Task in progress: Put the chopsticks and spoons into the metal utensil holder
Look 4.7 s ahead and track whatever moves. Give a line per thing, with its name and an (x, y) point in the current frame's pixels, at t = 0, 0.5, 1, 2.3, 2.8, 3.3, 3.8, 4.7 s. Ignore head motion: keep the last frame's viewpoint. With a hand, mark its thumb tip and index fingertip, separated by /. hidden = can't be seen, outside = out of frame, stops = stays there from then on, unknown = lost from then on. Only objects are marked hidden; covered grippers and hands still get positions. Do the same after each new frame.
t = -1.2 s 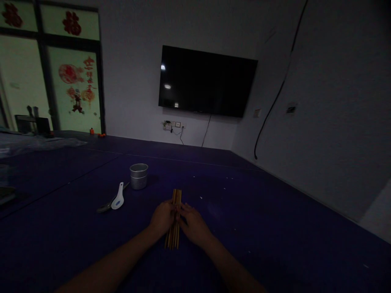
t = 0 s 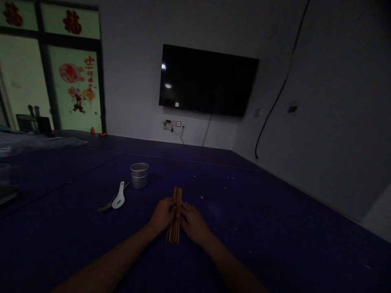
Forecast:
left hand: (175, 208)/(183, 207) (173, 208)/(181, 207) (170, 206)/(173, 207) (178, 200)/(179, 207) (179, 206)/(181, 209) (178, 209)/(182, 206) (178, 212)/(182, 206) (176, 209)/(181, 203)
right hand: (178, 216)/(174, 206) (177, 216)/(174, 206) (177, 215)/(174, 206) (179, 204)/(174, 199) (183, 210)/(181, 205) (183, 210)/(178, 209) stops

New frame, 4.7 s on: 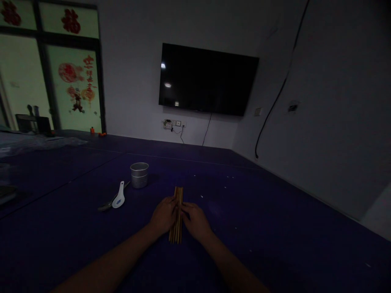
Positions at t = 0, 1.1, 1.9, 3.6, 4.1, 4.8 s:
left hand: (176, 208)/(181, 202) (177, 209)/(181, 211) (176, 210)/(178, 207) (175, 206)/(176, 209) (174, 205)/(179, 199) (175, 206)/(178, 198)

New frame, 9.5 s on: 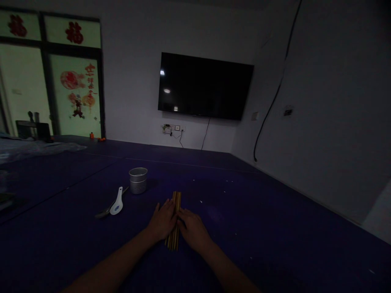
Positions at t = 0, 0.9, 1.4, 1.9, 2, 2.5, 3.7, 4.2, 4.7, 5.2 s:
white soup spoon: (118, 203) (118, 203) (118, 203) (118, 203) (118, 203) hidden (130, 180) (179, 202) (182, 202) (187, 215)
left hand: (177, 214)/(176, 205) (175, 213)/(176, 203) (176, 213)/(175, 204) (175, 213)/(175, 204) (174, 210)/(175, 202) (133, 191)/(132, 190) (134, 181)/(131, 174) (176, 209)/(179, 194) (176, 210)/(181, 195) (170, 206)/(175, 207)
right hand: (179, 222)/(172, 213) (178, 222)/(173, 211) (178, 223)/(173, 211) (178, 221)/(173, 211) (178, 219)/(173, 210) (181, 210)/(174, 213) (180, 211)/(174, 215) (178, 223)/(172, 208) (184, 214)/(178, 213) (186, 211)/(183, 221)

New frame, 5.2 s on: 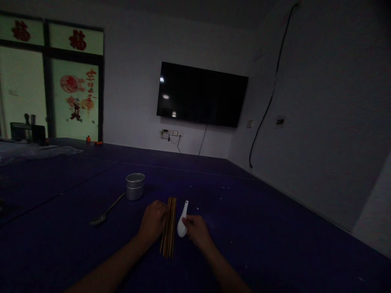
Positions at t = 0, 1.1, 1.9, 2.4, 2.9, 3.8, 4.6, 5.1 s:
short metal spoon: (104, 216) (104, 216) (104, 216) (104, 216) (104, 216) (118, 189) (185, 209) (175, 203)
left hand: (165, 212)/(171, 213) (170, 220)/(178, 215) (171, 221)/(179, 218) (170, 218)/(176, 217) (128, 202)/(129, 201) (116, 197)/(117, 196) (175, 218)/(180, 201) (171, 214)/(171, 194)
right hand: (181, 218)/(179, 228) (181, 221)/(181, 234) (179, 225)/(175, 220) (179, 222)/(175, 218) (179, 220)/(174, 217) (178, 221)/(173, 218) (178, 229)/(171, 224) (175, 223)/(170, 226)

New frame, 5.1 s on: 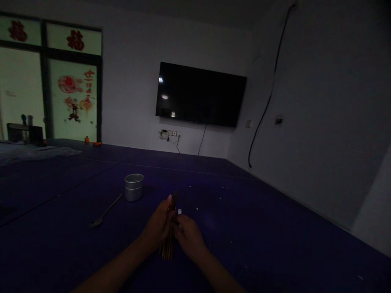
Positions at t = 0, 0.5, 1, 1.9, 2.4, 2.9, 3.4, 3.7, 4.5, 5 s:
short metal spoon: (174, 204) (193, 218) (190, 225) stops
long-handled metal spoon: (108, 209) (108, 209) (108, 209) (108, 209) (108, 209) (115, 202) (113, 197) (130, 180) (189, 212) (193, 210)
left hand: (170, 215)/(170, 195) (172, 220)/(180, 216) (172, 221)/(178, 222) (176, 225)/(180, 224) (174, 221)/(176, 222) (111, 202)/(111, 204) (110, 199)/(109, 204) (130, 181)/(129, 184) (179, 220)/(179, 220) (177, 221)/(179, 219)
right hand: (174, 224)/(170, 227) (192, 215)/(189, 225) (190, 222)/(189, 226) (190, 222)/(188, 227) (189, 223)/(189, 228) (188, 215)/(184, 221) (186, 214)/(183, 220) (183, 212)/(180, 218) (200, 201)/(191, 209) (204, 200)/(196, 204)

